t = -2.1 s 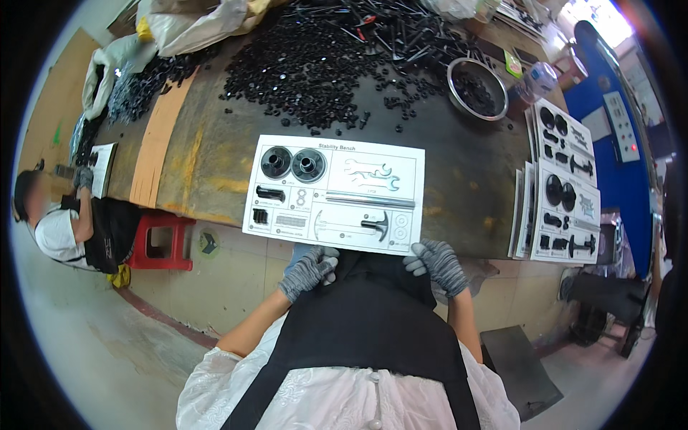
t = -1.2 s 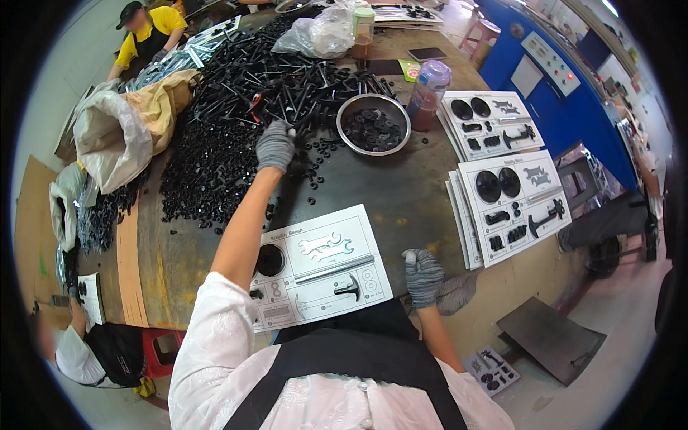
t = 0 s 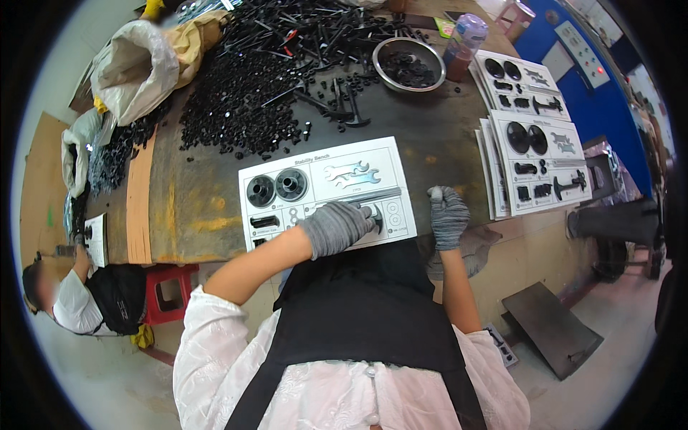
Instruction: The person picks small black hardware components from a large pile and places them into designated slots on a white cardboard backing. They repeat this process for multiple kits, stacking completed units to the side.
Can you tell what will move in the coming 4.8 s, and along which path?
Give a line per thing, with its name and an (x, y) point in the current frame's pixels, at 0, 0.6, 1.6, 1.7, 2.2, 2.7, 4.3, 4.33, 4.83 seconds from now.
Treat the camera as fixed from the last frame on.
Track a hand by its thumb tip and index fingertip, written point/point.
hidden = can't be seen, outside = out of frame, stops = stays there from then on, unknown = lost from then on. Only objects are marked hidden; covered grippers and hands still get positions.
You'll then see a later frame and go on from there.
black T-handle bolt: (317, 190) (345, 231) (334, 233) stops
pair of black washers: hidden hidden hidden hidden (436, 94) (392, 214) stops
left hand: (358, 232)/(364, 225) (336, 240)/(341, 227) (231, 225)/(231, 220) (230, 225)/(233, 220) (229, 225)/(230, 220) (227, 226)/(228, 221) (227, 208)/(228, 202) (227, 200)/(228, 194) (247, 162)/(242, 153)
right hand: (437, 189)/(434, 192) (374, 222)/(373, 213) (406, 80)/(412, 72) (413, 76)/(417, 68) (429, 99)/(435, 88) (418, 145)/(420, 131) (413, 196)/(412, 191) (414, 194)/(412, 190) (415, 188)/(413, 184)

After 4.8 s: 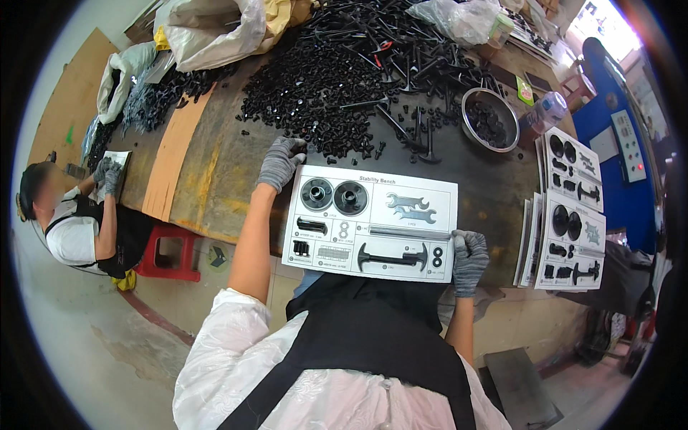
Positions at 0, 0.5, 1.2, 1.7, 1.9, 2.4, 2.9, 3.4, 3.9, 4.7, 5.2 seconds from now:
left hand: (304, 155)/(302, 144) (317, 129)/(311, 120) (305, 145)/(301, 138) (295, 154)/(294, 142) (300, 159)/(297, 144) (345, 235)/(352, 216) (327, 176)/(325, 165) (315, 209)/(299, 202) (328, 258)/(319, 245) (328, 155)/(322, 144) (339, 264)/(333, 251)
right hand: (460, 238)/(460, 233) (460, 237)/(458, 233) (458, 238)/(458, 234) (457, 238)/(458, 234) (457, 238)/(458, 235) (458, 237)/(458, 233) (430, 204)/(431, 191) (346, 208)/(348, 201) (337, 250)/(329, 240) (373, 159)/(380, 144) (378, 163)/(383, 156)

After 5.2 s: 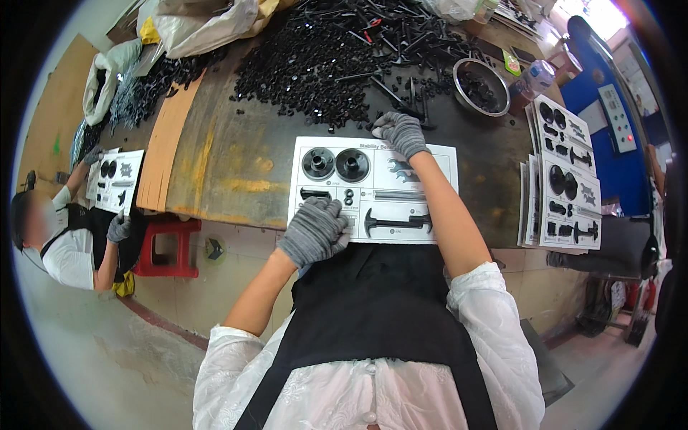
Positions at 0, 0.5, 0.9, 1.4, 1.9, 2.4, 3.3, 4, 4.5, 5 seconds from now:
left hand: (345, 234)/(338, 221) (339, 235)/(335, 217) (336, 232)/(327, 208) (328, 133)/(329, 128) (345, 233)/(343, 217) (334, 198)/(328, 179) (322, 191)/(321, 186) (349, 235)/(344, 215) (281, 206)/(284, 200) (284, 212)/(286, 201)
right hand: (374, 134)/(377, 127) (350, 210)/(350, 202) (344, 213)/(340, 201) (361, 130)/(367, 121) (358, 216)/(353, 206) (361, 176)/(360, 162) (368, 191)/(373, 186) (356, 220)/(349, 207) (463, 237)/(464, 228) (462, 239)/(461, 228)

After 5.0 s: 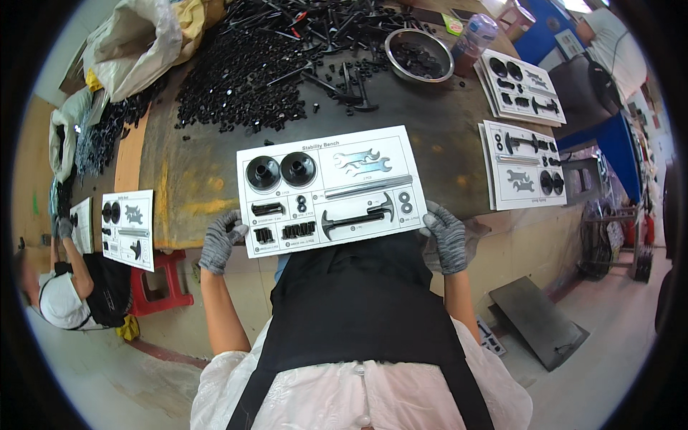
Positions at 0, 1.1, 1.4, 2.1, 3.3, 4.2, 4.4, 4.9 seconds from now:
white cardboard kit backing: (330, 192) (519, 171) (511, 171) (531, 166) stops
white cardboard kit backing: (128, 228) (128, 228) (128, 228) (134, 229) (287, 199) (336, 189) stops
black T-handle bolt: hidden hidden hidden (320, 84) (320, 84) (312, 72) (267, 78) (341, 200)
left hand: (245, 227)/(245, 216) (491, 185)/(488, 175) (453, 171)/(456, 168) (144, 255)/(139, 251) (322, 257)/(328, 256) (313, 85)/(315, 81) (282, 81)/(279, 76) (302, 197)/(326, 192)
right hand: (427, 216)/(426, 205) (573, 200)/(571, 198) (567, 202)/(565, 199) (469, 111)/(469, 102) (371, 227)/(370, 238) (440, 200)/(437, 206) (435, 199)/(434, 195) (377, 199)/(371, 188)

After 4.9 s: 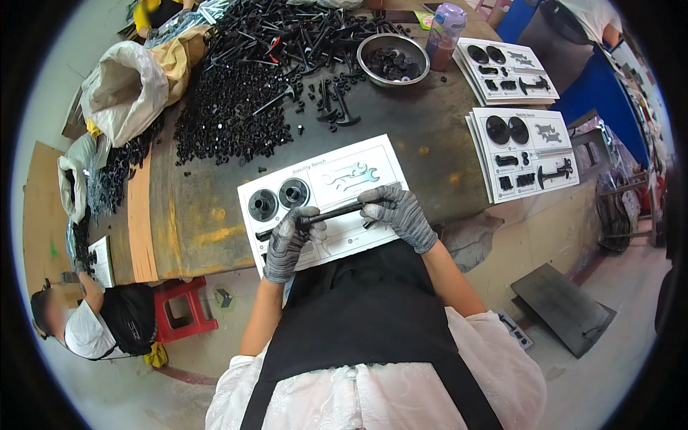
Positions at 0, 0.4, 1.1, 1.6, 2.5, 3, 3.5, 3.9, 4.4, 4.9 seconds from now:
black T-handle bolt: (328, 215) (344, 239) (355, 231) (338, 236) stops
left hand: (291, 217)/(316, 209) (340, 252)/(340, 241) (345, 240)/(344, 225) (255, 236)/(253, 229) (230, 244)/(231, 239) (231, 243)/(231, 238) (233, 233)/(231, 225) (310, 136)/(304, 130) (340, 131)/(326, 131) (332, 142)/(323, 133)
right hand: (366, 210)/(360, 199) (376, 224)/(372, 211) (391, 142)/(387, 131) (387, 74)/(390, 70) (401, 204)/(414, 204) (401, 217)/(403, 205) (413, 196)/(413, 185) (412, 176)/(411, 170) (350, 134)/(343, 123) (344, 123)/(345, 113)

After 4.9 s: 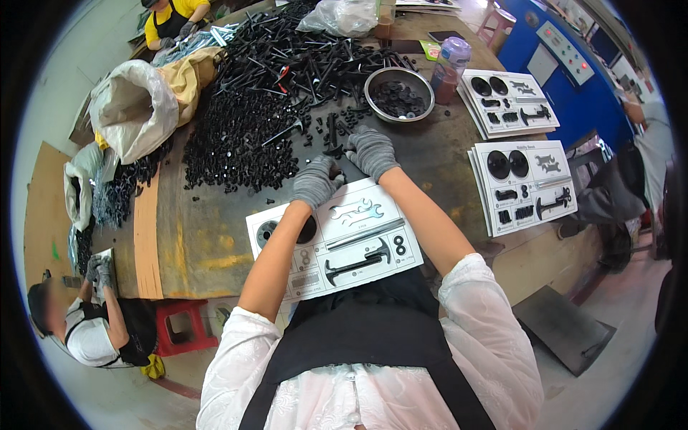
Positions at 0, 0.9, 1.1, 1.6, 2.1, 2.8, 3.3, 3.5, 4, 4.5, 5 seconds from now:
left hand: (339, 176)/(331, 166) (310, 267)/(300, 257) (274, 231)/(272, 224) (276, 236)/(267, 227) (303, 290)/(289, 280) (261, 185)/(254, 179) (255, 195)/(248, 192) (259, 193)/(251, 189) (312, 292)/(304, 279) (295, 269)/(281, 253) (274, 187)/(272, 180)
right hand: (351, 156)/(353, 146) (314, 249)/(308, 243) (315, 188)/(307, 178) (308, 223)/(306, 213) (305, 280)/(296, 269) (273, 190)/(277, 173) (278, 184)/(277, 176) (278, 186)/(278, 180) (313, 271)/(307, 258) (296, 251)/(294, 240) (285, 190)/(288, 183)

